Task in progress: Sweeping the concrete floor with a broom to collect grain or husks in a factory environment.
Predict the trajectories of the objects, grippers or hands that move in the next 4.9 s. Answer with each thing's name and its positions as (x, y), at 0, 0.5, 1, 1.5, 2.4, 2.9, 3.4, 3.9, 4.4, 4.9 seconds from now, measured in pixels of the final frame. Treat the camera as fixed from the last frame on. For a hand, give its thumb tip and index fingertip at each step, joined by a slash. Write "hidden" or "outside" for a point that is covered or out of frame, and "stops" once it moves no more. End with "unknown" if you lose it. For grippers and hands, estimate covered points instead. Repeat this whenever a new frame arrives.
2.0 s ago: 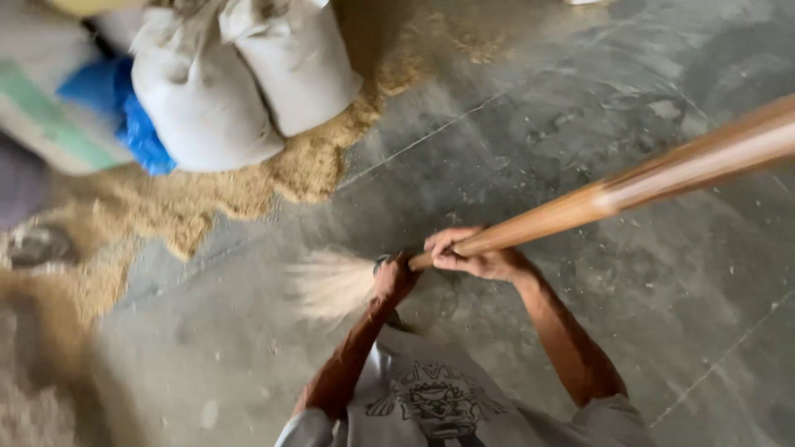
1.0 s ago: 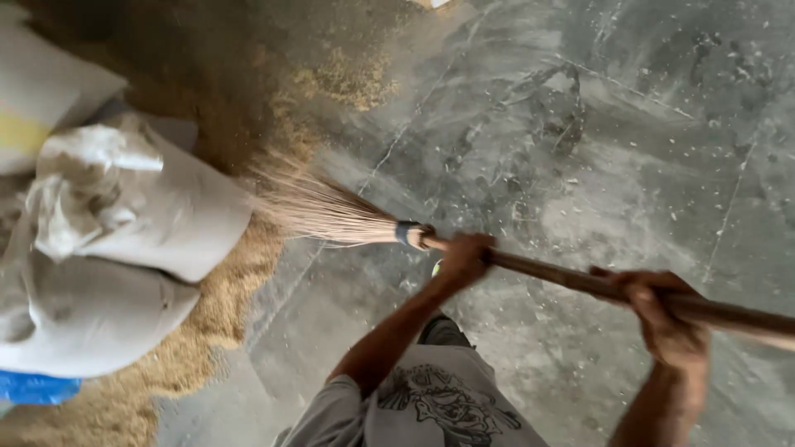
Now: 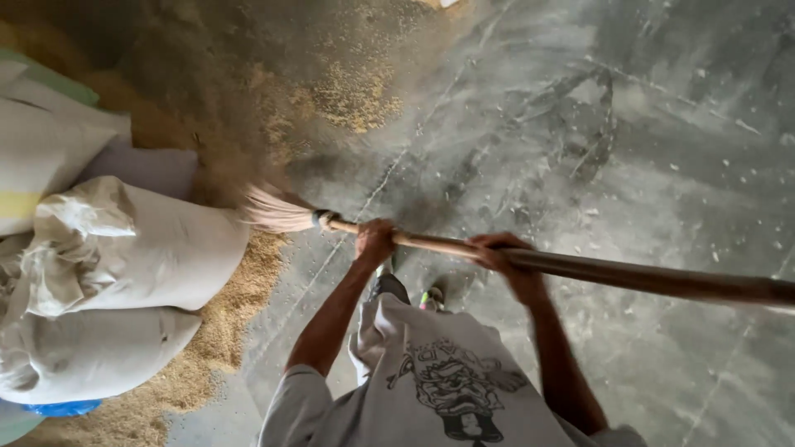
stick broom with long bamboo handle: (460, 248) (530, 219) (479, 186) (377, 96) (441, 87) (428, 19) (519, 25) (456, 7) outside outside
left hand: (396, 236)/(396, 233) (514, 219)/(512, 215) (422, 175)/(421, 173) (318, 123)/(314, 120) (395, 103)/(391, 102) (375, 39)/(365, 38) (513, 43)/(517, 31) (412, 32)/(408, 34) (263, 13)/(256, 14) outside
right hand: (490, 251)/(486, 244) (593, 228)/(591, 226) (432, 158)/(432, 158) (309, 80)/(309, 84) (393, 59)/(390, 56) outside (523, 7)/(526, 2) outside outside outside

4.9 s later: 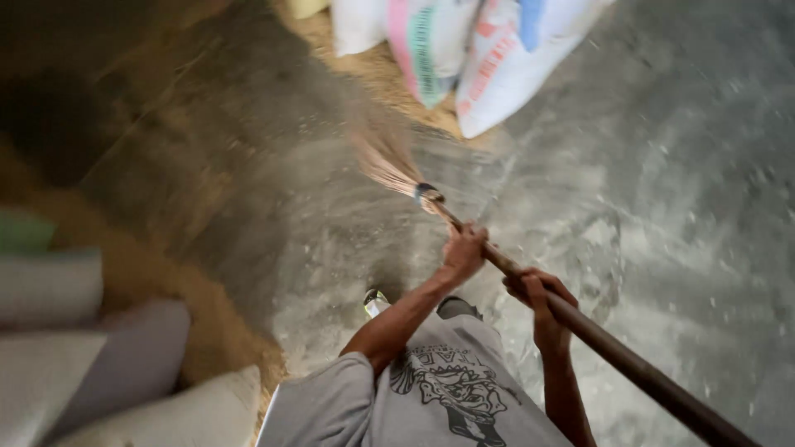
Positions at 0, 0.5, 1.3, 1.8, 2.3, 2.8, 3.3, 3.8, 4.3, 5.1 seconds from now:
stick broom with long bamboo handle: (509, 267) (532, 285) (366, 165) (466, 116) (485, 116) (264, 96) (215, 105) (317, 106) outside outside
left hand: (488, 247)/(485, 234) (509, 275)/(515, 263) (309, 186)/(298, 191) (449, 128)/(444, 122) (453, 133)/(446, 130) (246, 134)/(237, 134) (182, 124)/(170, 130) (292, 108)/(287, 99) (290, 22)/(283, 7) (131, 33)/(120, 40)
right hand: (531, 279)/(523, 274) (548, 281)/(543, 280) (323, 178)/(321, 180) (494, 96)/(487, 97) (455, 89)/(455, 94) (206, 98)/(207, 104) (142, 107)/(142, 108) (255, 72)/(257, 76) outside outside

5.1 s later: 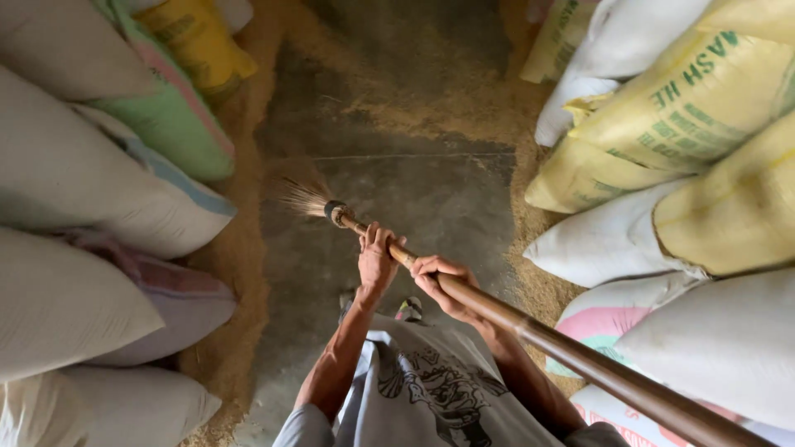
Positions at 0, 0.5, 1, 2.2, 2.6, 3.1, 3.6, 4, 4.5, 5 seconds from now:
stick broom with long bamboo handle: (457, 288) (498, 273) (557, 259) (399, 123) (458, 148) (553, 198) (544, 106) (454, 67) (416, 19) (445, 47)
left hand: (405, 239)/(392, 235) (457, 240)/(458, 231) (541, 249)/(546, 236) (352, 110)/(340, 111) (424, 131)/(418, 124) (521, 182)/(529, 170) (516, 105)/(515, 97) (423, 69)/(420, 69) (372, 33)/(360, 34) (417, 37)/(409, 32)
right hand: (418, 277)/(418, 275) (474, 243)/(473, 240) (557, 247)/(560, 243) (356, 90)/(353, 96) (435, 113)/(433, 113) (548, 149)/(545, 154) (540, 61)/(538, 68) (426, 21)/(424, 27) outside outside

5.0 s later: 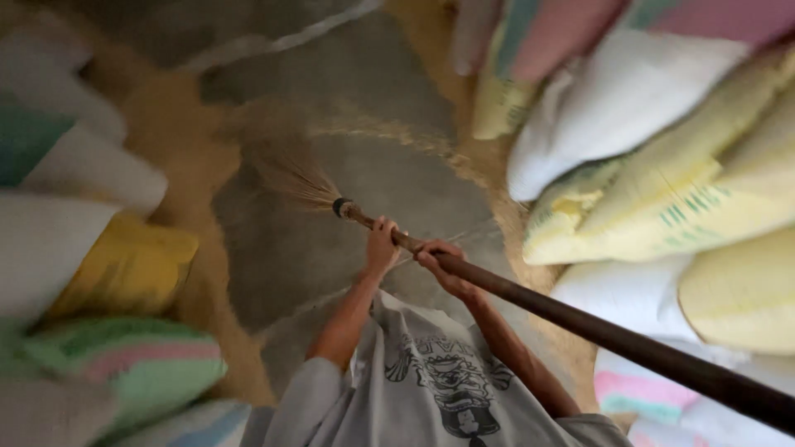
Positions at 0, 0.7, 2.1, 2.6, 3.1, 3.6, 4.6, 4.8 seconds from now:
stick broom with long bamboo handle: (457, 267) (545, 291) (421, 131) (482, 160) (486, 68) (343, 73) (391, 29) (366, 12)
left hand: (406, 231)/(395, 229) (511, 262)/(515, 250) (375, 157)/(363, 141) (454, 161)/(453, 159) (458, 81)/(460, 72) (301, 97)/(295, 101) (367, 45)/(370, 41) (334, 32)/(330, 38)
right hand: (421, 256)/(420, 254) (542, 274)/(538, 271) (413, 114)/(410, 120) (478, 136)/(474, 139) (479, 41)/(476, 46) (298, 47)/(296, 59) outside outside

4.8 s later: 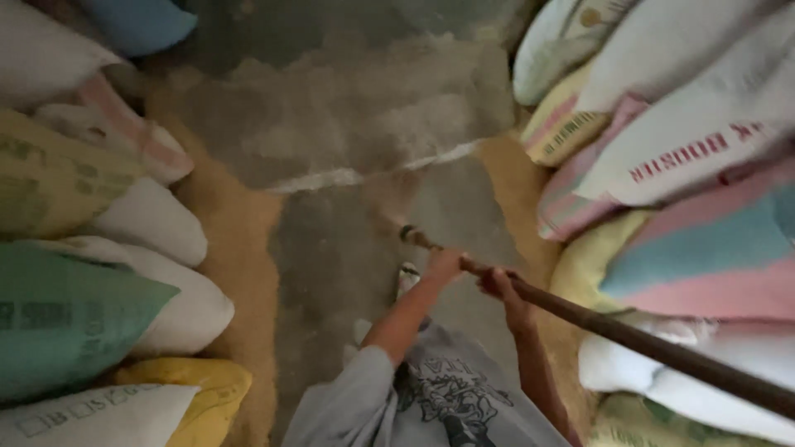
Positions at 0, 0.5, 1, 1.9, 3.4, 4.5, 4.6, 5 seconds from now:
stick broom with long bamboo handle: (515, 287) (484, 211) (492, 90) outside outside outside outside outside
left hand: (464, 267)/(457, 268) (405, 227)/(404, 218) (437, 111)/(431, 113) outside outside outside outside outside
right hand: (501, 274)/(492, 274) (467, 194)/(455, 199) (554, 66)/(531, 49) outside outside outside outside outside

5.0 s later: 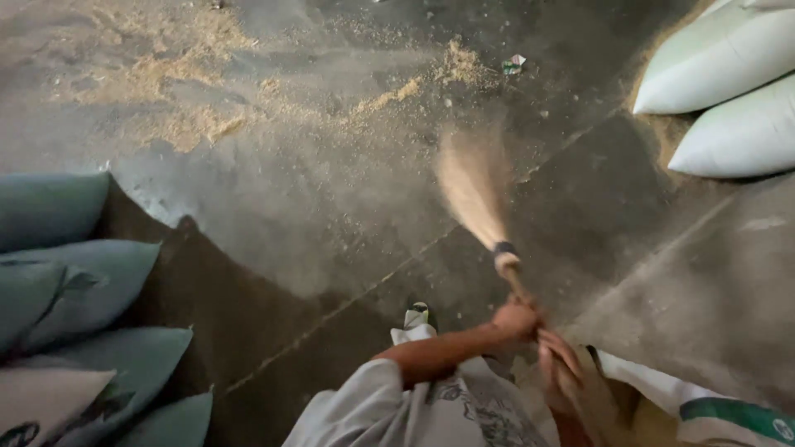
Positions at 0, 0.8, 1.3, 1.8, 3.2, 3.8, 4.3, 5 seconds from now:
stick broom with long bamboo handle: (532, 317) (551, 363) (513, 240) (591, 205) (504, 103) (625, 203) (577, 140) (606, 65)
left hand: (536, 330)/(539, 322) (550, 362)/(555, 358) (492, 220)/(491, 209) (573, 213)/(574, 210) (498, 118)/(499, 110) (623, 206)/(618, 205) (532, 149)/(532, 144) (581, 89)/(583, 83)
right hand: (545, 361)/(545, 342) (553, 373)/(554, 365) (502, 222)/(500, 219) (598, 179)/(599, 177) (515, 95)/(508, 96) (645, 202)/(642, 210) (573, 95)/(567, 97) (637, 20)/(625, 27)

